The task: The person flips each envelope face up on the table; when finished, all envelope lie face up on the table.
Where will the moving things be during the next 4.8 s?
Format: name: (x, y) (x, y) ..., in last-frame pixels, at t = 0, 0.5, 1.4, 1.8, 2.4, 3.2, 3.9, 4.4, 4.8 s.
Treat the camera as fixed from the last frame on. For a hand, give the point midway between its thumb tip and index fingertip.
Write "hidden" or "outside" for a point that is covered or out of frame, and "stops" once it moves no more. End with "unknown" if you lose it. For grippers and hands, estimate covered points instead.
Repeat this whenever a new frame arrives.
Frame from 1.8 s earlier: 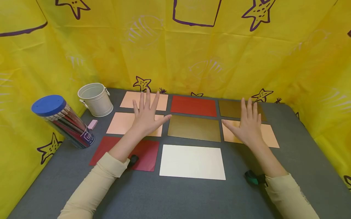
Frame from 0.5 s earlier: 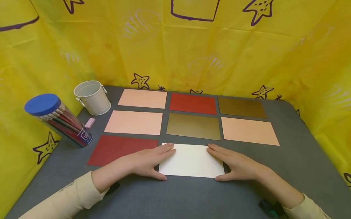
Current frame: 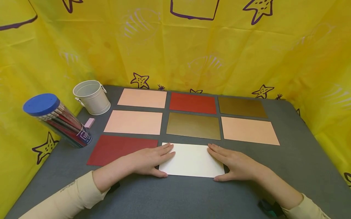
white envelope: (192, 160) (191, 159) (192, 147) (191, 142) (192, 146) (201, 158) (198, 139) (200, 141) (196, 146)
left hand: (169, 166) (169, 166) (168, 151) (166, 142) (169, 132) (182, 135) (183, 147) (180, 147) (175, 141)
right hand: (210, 166) (208, 166) (213, 154) (214, 146) (213, 144) (194, 152) (202, 129) (213, 128) (220, 127)

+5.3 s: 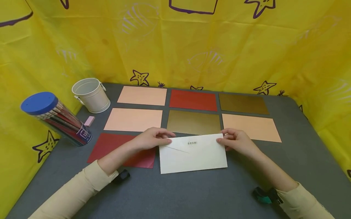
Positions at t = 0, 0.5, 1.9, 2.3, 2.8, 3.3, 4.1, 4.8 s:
left hand: (171, 140) (166, 143) (148, 149) (124, 145) (98, 145) (88, 149) (88, 145) (85, 140)
right hand: (216, 139) (218, 148) (206, 145) (170, 147) (146, 158) (145, 161) (143, 160) (142, 155)

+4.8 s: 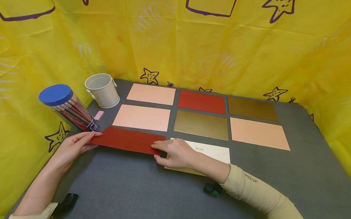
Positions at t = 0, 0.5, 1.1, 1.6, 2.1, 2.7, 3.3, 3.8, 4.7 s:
dark red envelope: (129, 141) (129, 133) (133, 139) (136, 132) (131, 141) (138, 157) (142, 156) (138, 146) (129, 150)
left hand: (95, 134) (93, 129) (95, 131) (103, 136) (101, 127) (128, 127) (135, 145) (109, 138) (110, 132)
right hand: (150, 153) (152, 142) (157, 135) (161, 131) (156, 155) (153, 126) (157, 129) (164, 136) (157, 141)

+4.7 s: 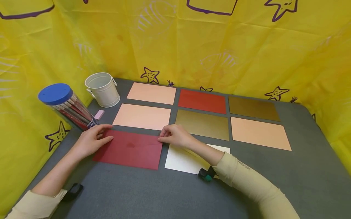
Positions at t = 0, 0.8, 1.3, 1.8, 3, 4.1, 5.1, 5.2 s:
pink envelope: (143, 117) (143, 117) (143, 117) (143, 117) (141, 115) (141, 111) (144, 110) (145, 108)
left hand: (110, 132) (112, 138) (113, 133) (115, 120) (114, 112) (114, 111) (118, 109) (119, 110)
right hand: (157, 141) (160, 140) (160, 132) (160, 123) (158, 123) (160, 116) (166, 106) (167, 106)

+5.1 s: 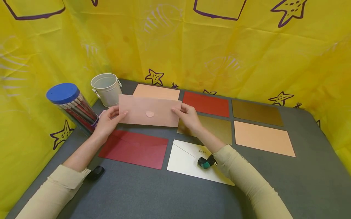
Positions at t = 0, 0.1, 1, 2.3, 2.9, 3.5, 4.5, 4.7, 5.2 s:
pink envelope: (149, 111) (150, 109) (149, 122) (157, 120) (157, 113) (149, 115) stops
left hand: (122, 109) (124, 111) (124, 107) (139, 124) (131, 119) (122, 108) (124, 111) (126, 113) (129, 112)
right hand: (170, 108) (171, 108) (166, 124) (170, 112) (176, 111) (171, 121) (166, 121) (167, 121) (171, 116)

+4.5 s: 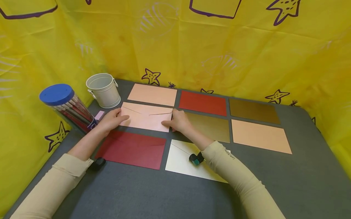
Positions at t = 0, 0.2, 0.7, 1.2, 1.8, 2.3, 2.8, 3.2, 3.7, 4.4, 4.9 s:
left hand: (121, 112) (123, 113) (125, 113) (149, 114) (178, 124) (182, 128) (182, 128) (182, 130) (182, 130) (183, 128) (181, 124)
right hand: (163, 121) (164, 121) (168, 116) (186, 116) (214, 124) (221, 134) (222, 134) (221, 135) (222, 136) (225, 132) (227, 129)

